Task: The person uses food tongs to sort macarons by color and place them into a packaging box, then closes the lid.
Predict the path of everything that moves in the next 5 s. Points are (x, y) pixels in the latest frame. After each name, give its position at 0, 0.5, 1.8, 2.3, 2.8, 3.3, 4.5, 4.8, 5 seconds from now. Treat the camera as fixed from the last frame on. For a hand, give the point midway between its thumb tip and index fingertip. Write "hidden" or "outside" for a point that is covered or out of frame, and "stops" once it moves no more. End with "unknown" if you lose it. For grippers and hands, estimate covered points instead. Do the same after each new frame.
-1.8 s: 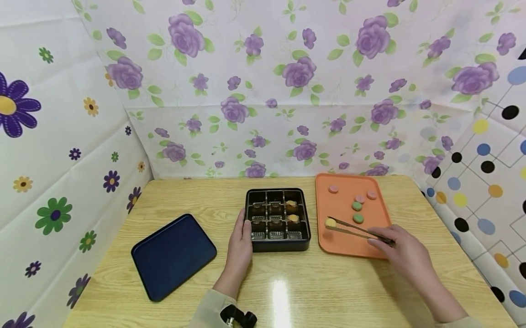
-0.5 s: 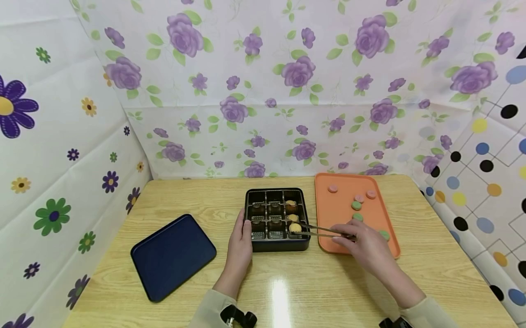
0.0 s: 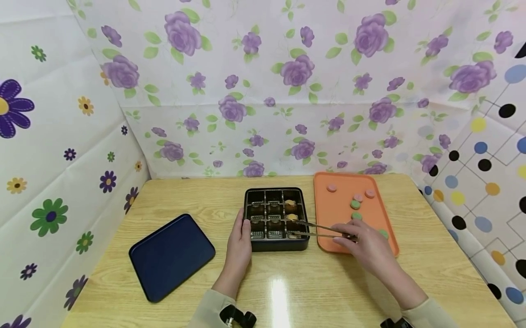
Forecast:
metal food tongs: (325, 231) (330, 229) (353, 198) (357, 195) (356, 196) (354, 193) stops
right hand: (328, 233) (329, 230) (353, 202) (358, 199) (357, 198) (354, 196) stops

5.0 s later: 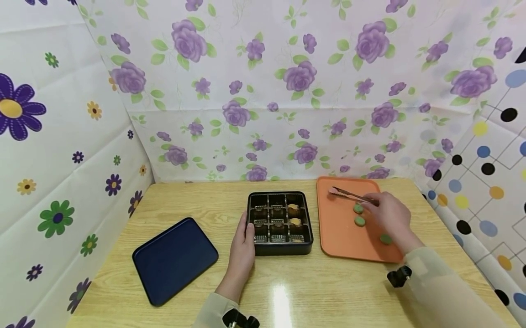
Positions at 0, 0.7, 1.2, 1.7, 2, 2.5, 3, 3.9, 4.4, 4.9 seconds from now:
metal food tongs: (354, 196) (341, 199) (323, 200) (310, 202) (304, 202) (301, 203) (301, 203) (308, 205) (322, 202) (346, 200)
pink macaron: (332, 190) (317, 192) (298, 194) (285, 196) (279, 198) (277, 199) (278, 199) (277, 207) stops
right hand: (355, 201) (344, 203) (326, 202) (312, 203) (307, 203) (304, 204) (304, 205) (309, 205) (324, 204) (346, 204)

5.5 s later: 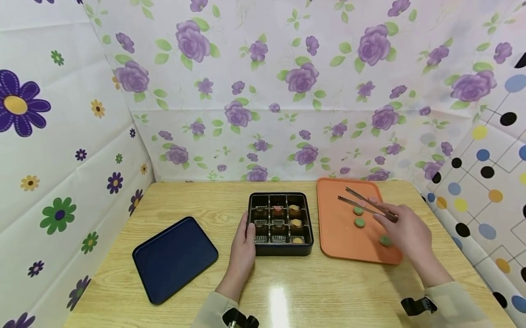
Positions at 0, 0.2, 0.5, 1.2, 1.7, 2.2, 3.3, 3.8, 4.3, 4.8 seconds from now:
metal food tongs: (370, 205) (374, 207) (381, 208) (386, 210) (386, 210) (386, 211) (386, 212) (388, 213) (387, 213) (383, 207)
right hand: (368, 209) (373, 211) (379, 212) (384, 213) (385, 213) (385, 214) (385, 214) (387, 216) (386, 216) (382, 210)

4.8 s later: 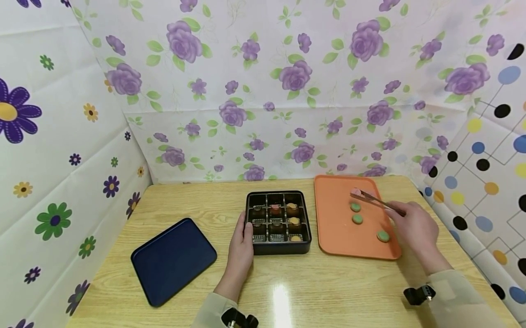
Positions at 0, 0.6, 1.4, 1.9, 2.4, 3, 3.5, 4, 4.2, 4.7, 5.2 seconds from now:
metal food tongs: (380, 203) (357, 202) (317, 209) (302, 216) (300, 218) (301, 218) (313, 213) (333, 210) (341, 208) (364, 202) (378, 199)
pink macaron: (355, 192) (331, 191) (290, 202) (276, 211) (275, 214) (277, 221) stops
right hand: (379, 206) (356, 204) (318, 210) (305, 216) (303, 219) (304, 219) (315, 214) (333, 211) (341, 210) (363, 205) (376, 203)

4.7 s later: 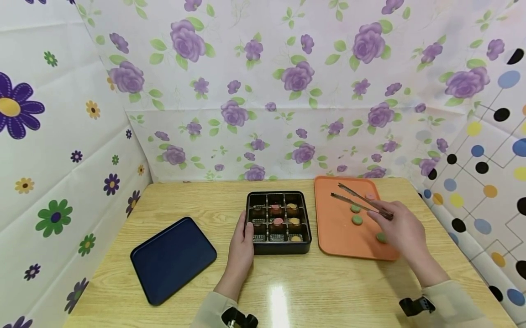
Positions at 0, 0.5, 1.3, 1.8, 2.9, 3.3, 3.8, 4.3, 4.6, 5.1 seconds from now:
metal food tongs: (364, 203) (378, 200) (391, 203) (392, 205) (391, 206) (391, 206) (392, 206) (391, 208) (386, 209) (369, 212)
pink macaron: (370, 196) (370, 196) (370, 196) (370, 196) (370, 196) (370, 196) (370, 196) (367, 197) (361, 197) (342, 200)
right hand: (363, 206) (377, 205) (389, 208) (390, 209) (391, 210) (391, 210) (392, 211) (390, 212) (385, 213) (369, 215)

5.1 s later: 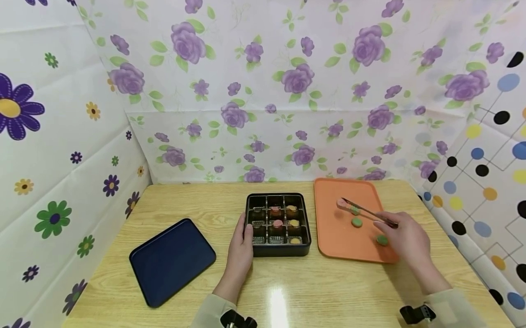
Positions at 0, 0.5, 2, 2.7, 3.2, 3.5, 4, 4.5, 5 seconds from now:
metal food tongs: (369, 214) (355, 215) (325, 222) (309, 235) (309, 238) (310, 237) (325, 230) (350, 227) (370, 227)
pink macaron: (342, 202) (327, 205) (294, 216) (278, 232) (278, 235) (278, 239) stops
right hand: (368, 217) (355, 218) (326, 224) (310, 235) (310, 237) (310, 237) (323, 230) (348, 229) (367, 228)

